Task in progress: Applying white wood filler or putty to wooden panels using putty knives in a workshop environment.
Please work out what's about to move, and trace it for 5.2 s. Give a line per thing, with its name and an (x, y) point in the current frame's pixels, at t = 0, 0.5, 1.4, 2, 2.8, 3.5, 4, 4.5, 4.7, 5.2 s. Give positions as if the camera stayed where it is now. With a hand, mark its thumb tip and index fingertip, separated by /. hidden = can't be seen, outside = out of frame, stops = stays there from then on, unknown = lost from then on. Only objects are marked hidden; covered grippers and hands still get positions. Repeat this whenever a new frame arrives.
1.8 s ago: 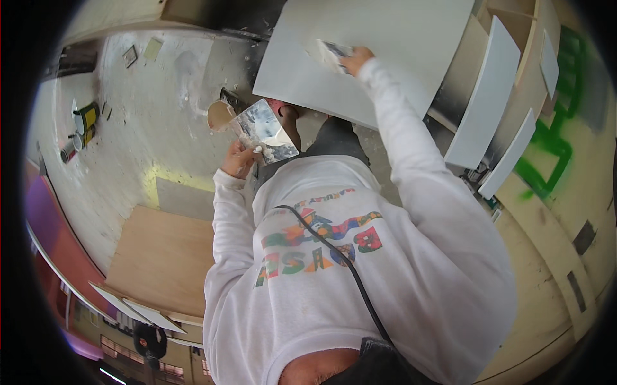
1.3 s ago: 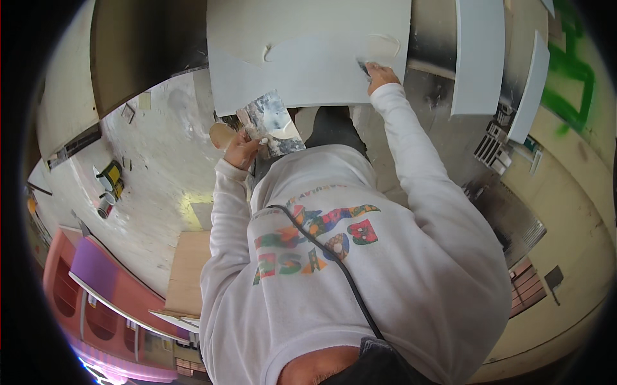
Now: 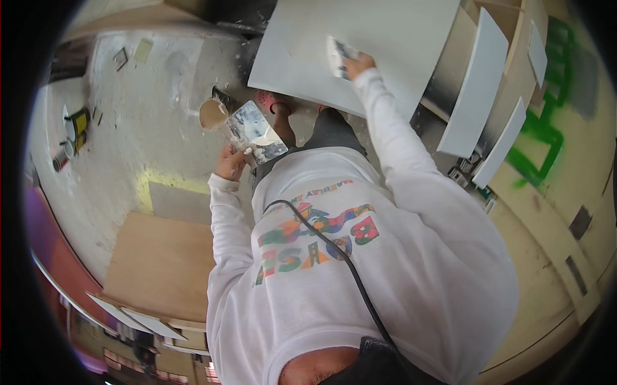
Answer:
wide stained metal putty scraper: (255, 134) (257, 126) (319, 73) (276, 120) (286, 119) (290, 119) (289, 116) (281, 122) (280, 122) (286, 116)
smaller metal putty knife: (341, 57) (370, 107) (368, 88) hidden hidden (364, 62) (381, 73) (406, 44) (408, 39) (401, 78)
left hand: (246, 152)/(248, 138) (243, 140)/(248, 125) (311, 89)/(313, 70) (274, 137)/(271, 118) (282, 134)/(277, 116) (281, 134)/(282, 115) (280, 134)/(282, 114) (272, 140)/(272, 124) (273, 138)/(273, 121) (279, 136)/(281, 119)
right hand: (346, 60)/(348, 56) (378, 117)/(378, 105) (387, 107)/(387, 86) outside outside (379, 73)/(368, 62) (389, 84)/(384, 72) (414, 54)/(408, 40) (412, 42)/(407, 33) (403, 82)/(403, 80)

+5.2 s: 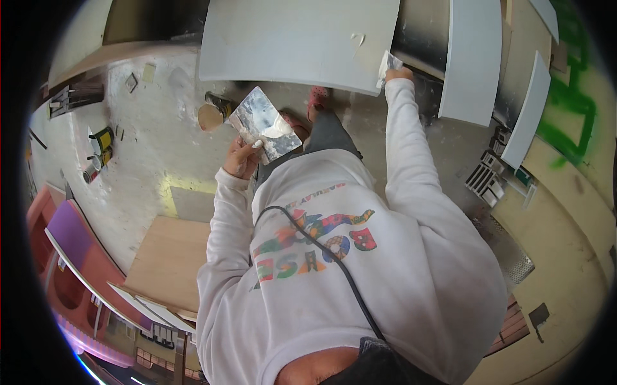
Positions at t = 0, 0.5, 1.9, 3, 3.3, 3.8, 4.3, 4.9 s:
wide stained metal putty scraper: (263, 125) (261, 129) (259, 126) (258, 126) (254, 128) (251, 131) (253, 135) (303, 70)
smaller metal putty knife: (389, 67) (399, 49) (428, 74) (421, 108) (399, 90) (429, 75) (333, 58) (361, 100)
left hand: (258, 144)/(260, 128) (254, 146)/(256, 125) (248, 141)/(252, 123) (245, 143)/(250, 123) (241, 144)/(247, 127) (241, 148)/(245, 132) (246, 151)/(248, 138) (287, 91)/(299, 70)
right hand: (390, 71)/(393, 69) (390, 57)/(388, 56) (426, 88)/(431, 74) (413, 118)/(414, 111) (397, 104)/(405, 96) (422, 82)/(423, 84) (331, 70)/(336, 72) (367, 117)/(364, 102)

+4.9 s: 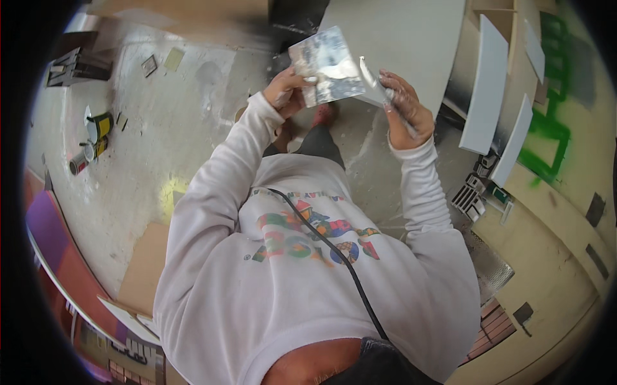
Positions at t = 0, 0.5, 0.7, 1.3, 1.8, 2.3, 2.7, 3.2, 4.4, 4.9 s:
wide stained metal putty scraper: (326, 66) (356, 74) (325, 72) (331, 84) (273, 111) (249, 147) (261, 136) (278, 122) (292, 105) (294, 106)
smaller metal putty knife: (380, 90) (396, 90) (430, 80) (400, 110) (392, 117) (390, 86) (361, 82) (335, 102) (440, 76) (417, 57)
left hand: (311, 82)/(321, 67) (342, 91)/(352, 71) (312, 89)/(319, 71) (322, 95)/(325, 79) (264, 125)/(270, 105) (239, 159)/(243, 138) unknown
right hand: (382, 106)/(383, 90) (409, 110)/(403, 91) (436, 94)/(432, 78) (406, 114)/(403, 110) (402, 126)/(406, 114) (377, 95)/(379, 97) (360, 94)/(363, 92) (344, 109)/(348, 102) (444, 88)/(441, 80) (414, 62)/(416, 66)

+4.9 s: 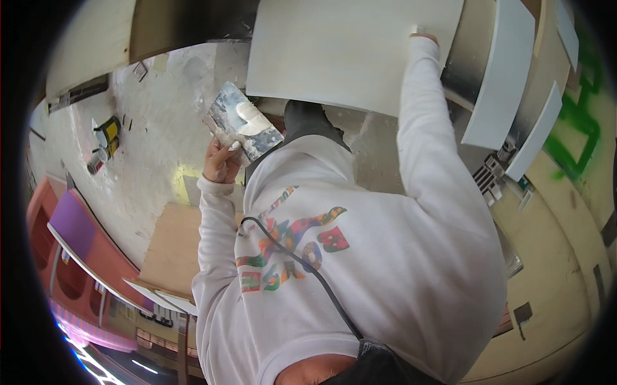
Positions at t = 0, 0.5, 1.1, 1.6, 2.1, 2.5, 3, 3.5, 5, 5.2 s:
wide stained metal putty scraper: (243, 123) (231, 119) (188, 88) (213, 125) (229, 128) (234, 126) (239, 128) (239, 129) (194, 126) (195, 124)
smaller metal putty knife: (415, 30) (316, 31) (310, 63) (313, 3) outside (270, 28) outside outside outside outside
left hand: (235, 145)/(235, 122) (227, 139)/(228, 117) (191, 111)/(187, 94) (214, 145)/(208, 127) (232, 147)/(225, 130) (236, 143)/(230, 129) (239, 146)/(235, 133) (241, 146)/(236, 133) (192, 147)/(193, 129) (190, 149)/(191, 130)
right hand: (412, 37)/(415, 41) (322, 39)/(318, 30) (337, 56)/(310, 53) (324, 13)/(320, 0) outside (279, 40)/(282, 33) outside outside outside outside

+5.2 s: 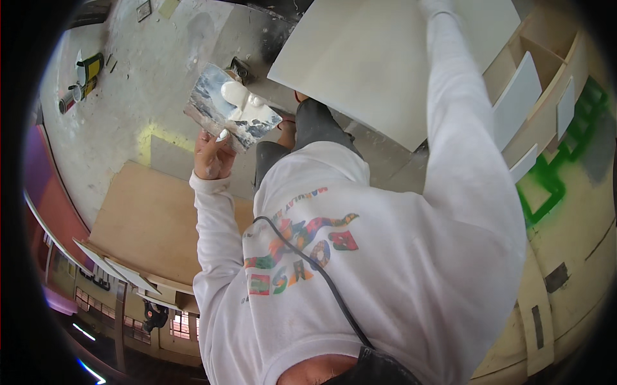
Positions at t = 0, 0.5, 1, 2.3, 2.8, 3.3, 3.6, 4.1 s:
wide stained metal putty scraper: (231, 108) (223, 106) (257, 111) (272, 120) (270, 115) (258, 115) (245, 109) (234, 113)
smaller metal putty knife: (403, 9) (352, 75) (383, 176) (417, 111) (402, 134) (418, 124) (413, 105) (361, 54)
left hand: (222, 137)/(222, 112) (210, 135)/(213, 109) (240, 127)/(248, 103) (253, 144)/(260, 111) (252, 135)/(260, 105) (243, 134)/(250, 108) (233, 131)/(237, 105) (223, 128)/(226, 109)
right hand: outside (356, 87)/(349, 69) (389, 177)/(390, 165) (421, 123)/(421, 112) (388, 143)/(395, 131) (407, 129)/(409, 127) (405, 112)/(406, 113) (347, 62)/(351, 62)

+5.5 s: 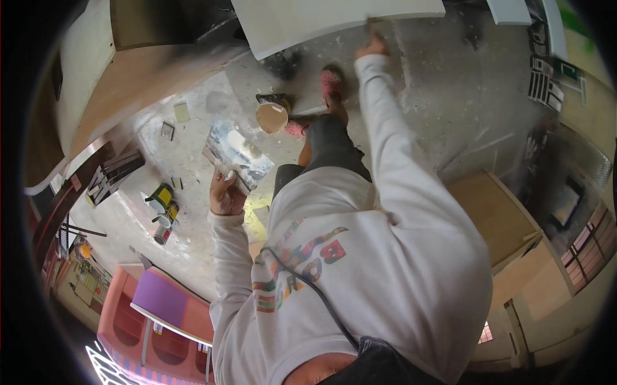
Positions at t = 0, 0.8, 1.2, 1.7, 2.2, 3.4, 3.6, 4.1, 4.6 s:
wide stained metal putty scraper: (237, 158) (240, 158) (239, 160) (240, 162) (239, 161) (244, 161) (255, 171) (265, 215) (330, 153)
smaller metal putty knife: (371, 30) (353, 42) (310, 40) (345, 37) (388, 32) (436, 31) (384, 47) (439, 74) (534, 153)
left hand: (232, 175)/(231, 151) (233, 177)/(234, 155) (234, 179)/(235, 158) (234, 180)/(234, 159) (233, 180)/(234, 158) (235, 186)/(238, 151) (230, 216)/(238, 160) (238, 279)/(244, 197) (285, 231)/(297, 142)
right hand: (363, 44)/(369, 32) (355, 48)/(358, 33) (321, 51)/(319, 34) (353, 50)/(341, 38) (378, 45)/(383, 29) (418, 39)/(430, 28) (398, 63)/(402, 38) outside (522, 185)/(538, 154)

